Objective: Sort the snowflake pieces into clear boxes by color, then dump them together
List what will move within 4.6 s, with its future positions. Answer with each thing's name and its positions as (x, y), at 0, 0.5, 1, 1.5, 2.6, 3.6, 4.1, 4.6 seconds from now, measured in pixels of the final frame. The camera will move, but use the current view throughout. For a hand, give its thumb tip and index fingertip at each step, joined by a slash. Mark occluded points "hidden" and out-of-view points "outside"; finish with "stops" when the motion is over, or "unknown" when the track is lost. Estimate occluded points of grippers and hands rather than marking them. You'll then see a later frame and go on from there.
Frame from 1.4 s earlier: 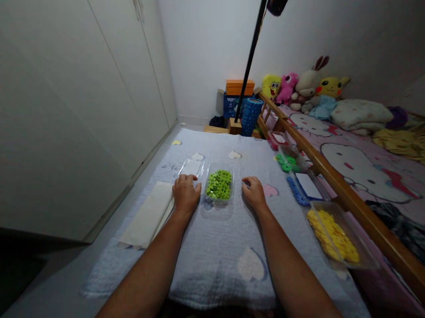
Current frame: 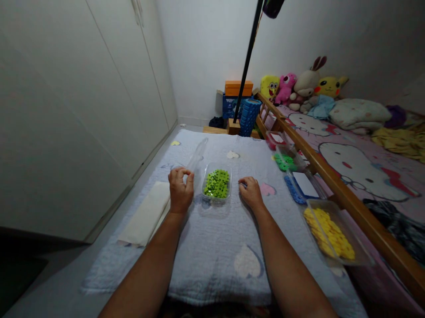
clear lid with white label: (195, 159) (212, 156) (220, 167) (218, 175) (218, 179) stops
left hand: (191, 174)/(191, 176) (189, 171)/(189, 174) (200, 175)/(199, 178) (204, 183)/(202, 179) (205, 184)/(204, 181) (210, 186)/(208, 179) stops
right hand: (241, 185)/(237, 183) (238, 179)/(239, 172) (229, 183)/(235, 168) (231, 187)/(232, 174) (230, 188)/(230, 177) (231, 184)/(234, 176) stops

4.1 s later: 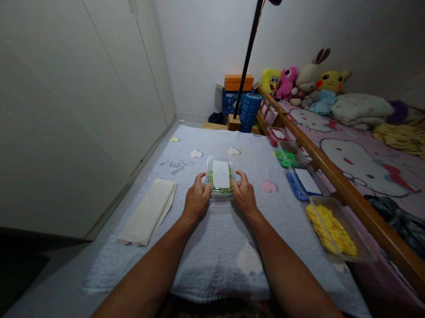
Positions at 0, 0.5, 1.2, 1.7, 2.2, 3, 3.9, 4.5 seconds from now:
clear box of lime green pieces: (220, 180) (220, 181) (220, 180) (220, 181) (220, 180) (228, 177) (251, 171) (253, 161)
clear lid with white label: (220, 175) (221, 175) (221, 175) (221, 175) (220, 176) (228, 173) (252, 167) (255, 157)
left hand: (210, 183)/(207, 174) (211, 182)/(208, 175) (210, 183)/(207, 175) (212, 184)/(207, 175) (212, 184)/(207, 175) (217, 182)/(214, 175) (217, 187)/(219, 184) (214, 186)/(216, 182)
right hand: (233, 180)/(234, 172) (232, 180)/(234, 173) (233, 180)/(233, 173) (232, 180)/(233, 173) (232, 180)/(233, 173) (240, 178)/(241, 175) (261, 175)/(267, 169) (254, 172)/(250, 170)

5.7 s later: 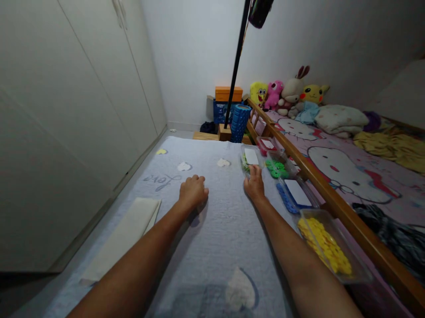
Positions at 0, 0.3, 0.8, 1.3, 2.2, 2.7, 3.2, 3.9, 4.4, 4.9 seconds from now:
clear box of lime green pieces: (251, 161) (250, 159) (250, 152) (248, 149) stops
clear lid with white label: (252, 156) (251, 155) (250, 149) (249, 145) stops
pile of yellow snowflake pieces: (325, 246) (325, 246) (325, 246) (325, 246) (325, 246) (325, 246) (325, 246) (325, 246) (319, 237) (326, 248)
left hand: (205, 188)/(203, 183) (206, 183)/(204, 177) (206, 184)/(204, 179) (205, 184)/(204, 179) (205, 184)/(204, 179) (205, 184)/(204, 179) (205, 184)/(204, 179) (205, 184)/(205, 179) (212, 208)/(214, 199) (218, 222)/(220, 210)
right hand: (248, 179)/(247, 166) (247, 178)/(247, 164) (250, 169)/(248, 157) (249, 162)/(246, 155) (249, 154)/(249, 154) (250, 154)/(248, 151) (245, 168)/(244, 161) (259, 205)/(256, 200) (305, 227)/(310, 222) (306, 231)/(303, 224)

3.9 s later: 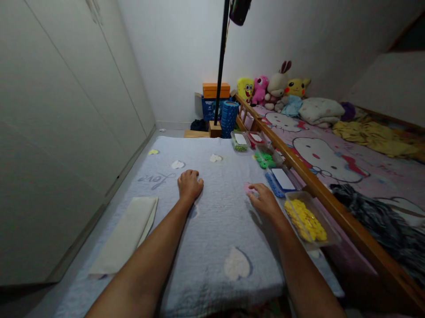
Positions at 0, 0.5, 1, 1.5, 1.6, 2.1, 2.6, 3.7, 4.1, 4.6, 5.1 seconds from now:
clear plastic box: (309, 220) (313, 220) (312, 222) (264, 218) (249, 214) (227, 199) (226, 199) (216, 194) stops
plain clear lid: (313, 216) (314, 216) (312, 217) (263, 211) (248, 206) (226, 193) (226, 194) (216, 190) (217, 189) (217, 184) (220, 178)
pile of yellow snowflake pieces: (305, 220) (302, 214) (308, 223) (264, 216) (252, 212) (227, 199) (226, 197) (216, 194) stops
left hand: (200, 179)/(199, 175) (208, 200)/(209, 193) (214, 212)/(215, 201) (214, 211)/(216, 204) (212, 209)/(215, 202) (207, 203)/(209, 196) (222, 213)/(216, 194) (217, 208)/(202, 184) (218, 210)/(203, 183) (216, 209)/(204, 184) (213, 202)/(206, 184)
right hand: (250, 193)/(247, 190) (290, 207)/(294, 203) (290, 210)/(288, 206) (245, 204)/(240, 201) (233, 200)/(229, 196) (214, 190)/(213, 187) (233, 188)/(233, 187) unknown

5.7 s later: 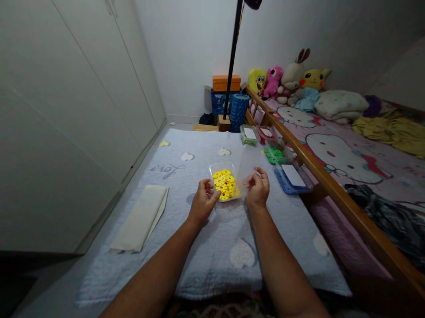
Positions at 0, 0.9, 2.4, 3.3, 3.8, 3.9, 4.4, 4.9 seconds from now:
clear plastic box: (224, 183) (211, 185) (220, 182) (213, 157) (214, 173) (218, 174) (223, 179) (222, 178)
plain clear lid: (248, 168) (243, 172) (249, 169) (250, 168) (235, 172) (232, 173) (226, 175) (224, 174)
pile of yellow snowflake pieces: (224, 184) (210, 185) (219, 181) (223, 189) stops
left hand: (219, 191)/(212, 182) (199, 187)/(196, 194) (235, 184)/(233, 185) (210, 171)/(210, 177) (197, 183)/(195, 191) (202, 185)/(199, 193) (208, 187)/(208, 195) (216, 192)/(209, 196)
right hand: (253, 174)/(255, 169) (245, 176)/(246, 173) (248, 175)/(250, 173) (248, 173)/(250, 175) unknown

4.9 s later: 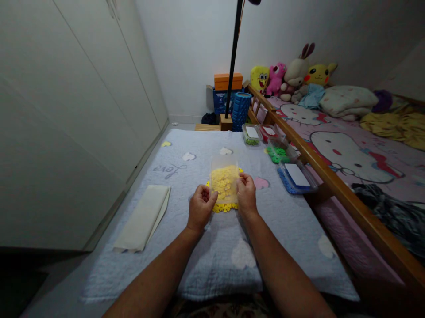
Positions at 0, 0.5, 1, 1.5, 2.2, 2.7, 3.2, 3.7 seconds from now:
clear plastic box: (223, 178) (208, 170) (208, 171) (215, 165) (184, 155) (179, 150) (175, 142) (174, 137)
plain clear lid: (225, 174) (208, 167) (208, 169) (215, 163) (184, 152) (179, 146) (174, 138) (173, 133)
left hand: (217, 192)/(210, 196) (198, 182)/(192, 187) (200, 182)/(194, 187) (209, 183)/(200, 186) (179, 154)/(175, 154) (178, 147)/(175, 151) (177, 143)/(175, 144) (175, 140)/(174, 140)
right hand: (236, 180)/(239, 175) (222, 184)/(225, 181) (219, 185)/(224, 184) (222, 182)/(227, 181) (226, 183)/(228, 180) (244, 179)/(242, 176) stops

